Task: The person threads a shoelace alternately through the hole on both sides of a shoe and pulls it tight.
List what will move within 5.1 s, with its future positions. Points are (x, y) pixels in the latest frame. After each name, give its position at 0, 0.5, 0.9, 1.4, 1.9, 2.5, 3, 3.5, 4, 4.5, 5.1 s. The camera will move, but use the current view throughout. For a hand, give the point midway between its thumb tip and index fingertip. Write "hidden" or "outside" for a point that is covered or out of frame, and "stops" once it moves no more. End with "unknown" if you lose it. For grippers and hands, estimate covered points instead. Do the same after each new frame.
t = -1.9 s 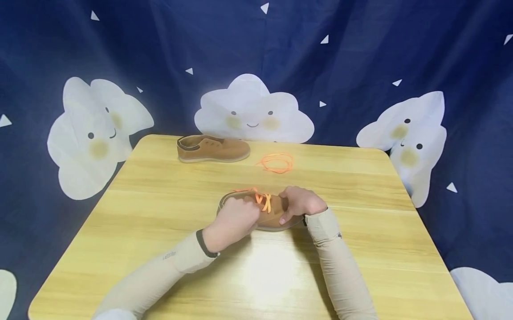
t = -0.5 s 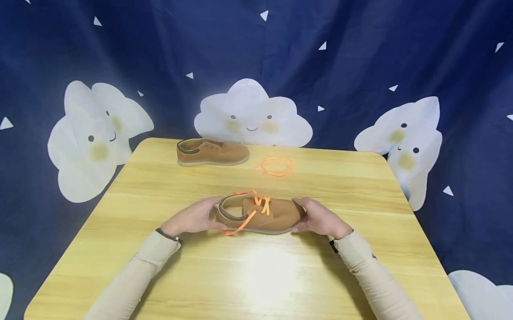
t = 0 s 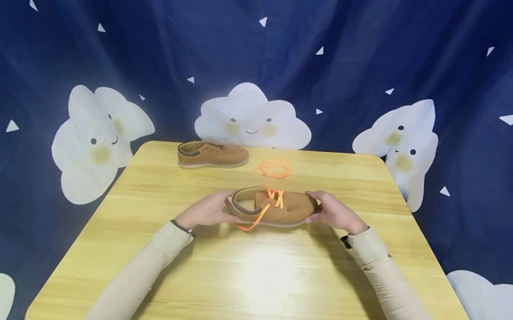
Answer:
brown leather shoe: (272, 207) (319, 193) (338, 194) (344, 200) stops
brown leather shoe: (212, 156) (212, 156) (212, 156) (212, 156) (212, 156) (212, 156) (212, 156) (213, 157) (213, 159) (214, 176) (231, 204)
left hand: (242, 207) (287, 193) (308, 193) (316, 199) (291, 190) (196, 171) (174, 169) (171, 166) (168, 166) (179, 182) (195, 205)
right hand: (304, 208) (351, 194) (369, 195) (373, 201) unknown

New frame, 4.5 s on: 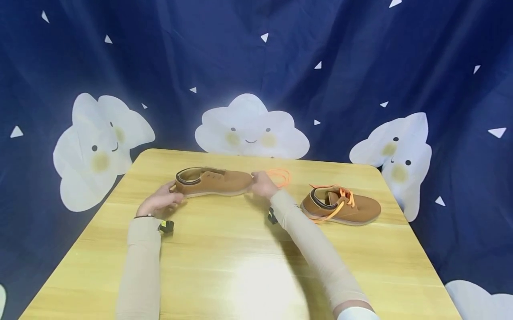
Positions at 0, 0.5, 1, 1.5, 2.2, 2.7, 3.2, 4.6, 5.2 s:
brown leather shoe: (214, 183) (231, 211) (258, 229) (264, 233) stops
orange shoelace: (277, 177) (277, 177) (277, 177) (277, 177) (277, 177) (277, 177) (272, 176) (264, 196) (273, 197)
left hand: (178, 188) (194, 212) (218, 234) (223, 240) (222, 241) (222, 241) (221, 242) (255, 199) (242, 206)
right hand: (245, 184) (262, 216) (291, 235) (298, 240) (303, 239) (276, 171) (257, 178) (262, 181) (290, 193)

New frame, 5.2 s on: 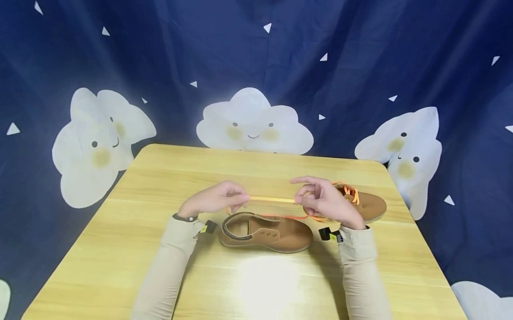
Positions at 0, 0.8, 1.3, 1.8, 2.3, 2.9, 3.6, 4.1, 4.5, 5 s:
orange shoelace: (275, 201) (278, 220) (285, 226) (275, 247) (282, 258) (277, 259) (277, 256) (277, 251) (277, 246) (277, 242)
left hand: (243, 205) (243, 210) (257, 221) (262, 231) (267, 220) (273, 231) (277, 235) (277, 229) (281, 215) (284, 207)
right hand: (293, 192) (298, 224) (275, 226) (279, 253) (279, 252) (277, 254) (274, 244) (278, 237) (279, 239) (279, 220)

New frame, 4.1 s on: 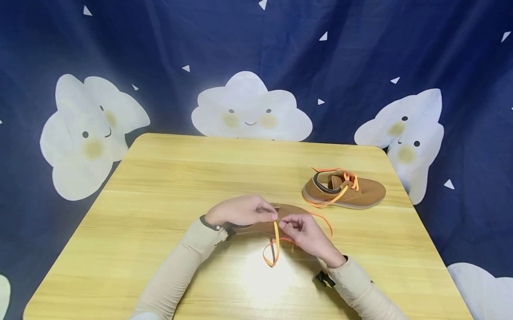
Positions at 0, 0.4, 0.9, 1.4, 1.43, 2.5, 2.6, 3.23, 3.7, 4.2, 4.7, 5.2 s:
brown leather shoe: (265, 227) (265, 224) (265, 224) (265, 224) (265, 223) (264, 222) (265, 222) (264, 221) (264, 221) (266, 220) (266, 218) (267, 216)
orange shoelace: (277, 241) (276, 236) (276, 232) (275, 230) (275, 230) (278, 228) (279, 228) (278, 229) (278, 229) (278, 228) (278, 226) (275, 219)
left hand: (276, 219) (280, 205) (283, 197) (268, 212) (269, 212) (269, 203) (269, 204) (269, 204) (271, 205) (274, 205) (275, 196) (269, 196)
right hand: (277, 227) (278, 229) (278, 210) (273, 208) (273, 208) (278, 215) (278, 215) (280, 218) (278, 216) (277, 215) (274, 199) (276, 182)

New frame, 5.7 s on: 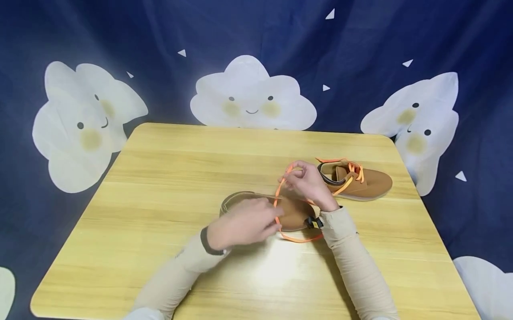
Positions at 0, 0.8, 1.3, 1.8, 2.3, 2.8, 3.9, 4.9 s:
brown leather shoe: (281, 212) (281, 212) (281, 212) (281, 212) (281, 212) (281, 212) (265, 213) (264, 210)
orange shoelace: (277, 212) (277, 216) (276, 217) (275, 217) (276, 218) (277, 216) (276, 209) (275, 194)
left hand: (275, 225) (279, 246) (274, 251) (275, 251) (275, 251) (275, 253) (262, 210) (262, 205)
right hand: (283, 175) (278, 174) (275, 177) (277, 194) (273, 194) (276, 190) (274, 160) (289, 134)

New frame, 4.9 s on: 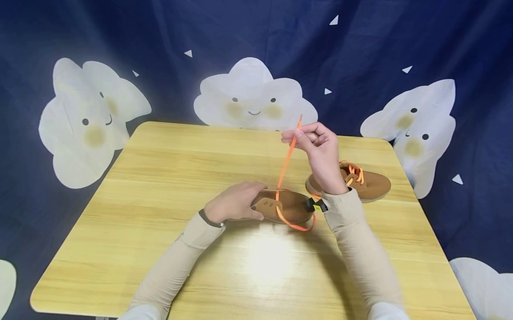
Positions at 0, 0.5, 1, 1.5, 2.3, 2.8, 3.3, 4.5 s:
orange shoelace: (279, 192) (278, 203) (279, 201) (278, 208) (279, 218) (280, 211) (280, 209) (275, 201)
left hand: (264, 204) (266, 195) (265, 208) (262, 212) (266, 210) (269, 211) (272, 204) (256, 163)
right hand: (293, 134) (299, 175) (289, 200) (281, 212) (282, 211) (282, 201) (292, 213) (291, 208)

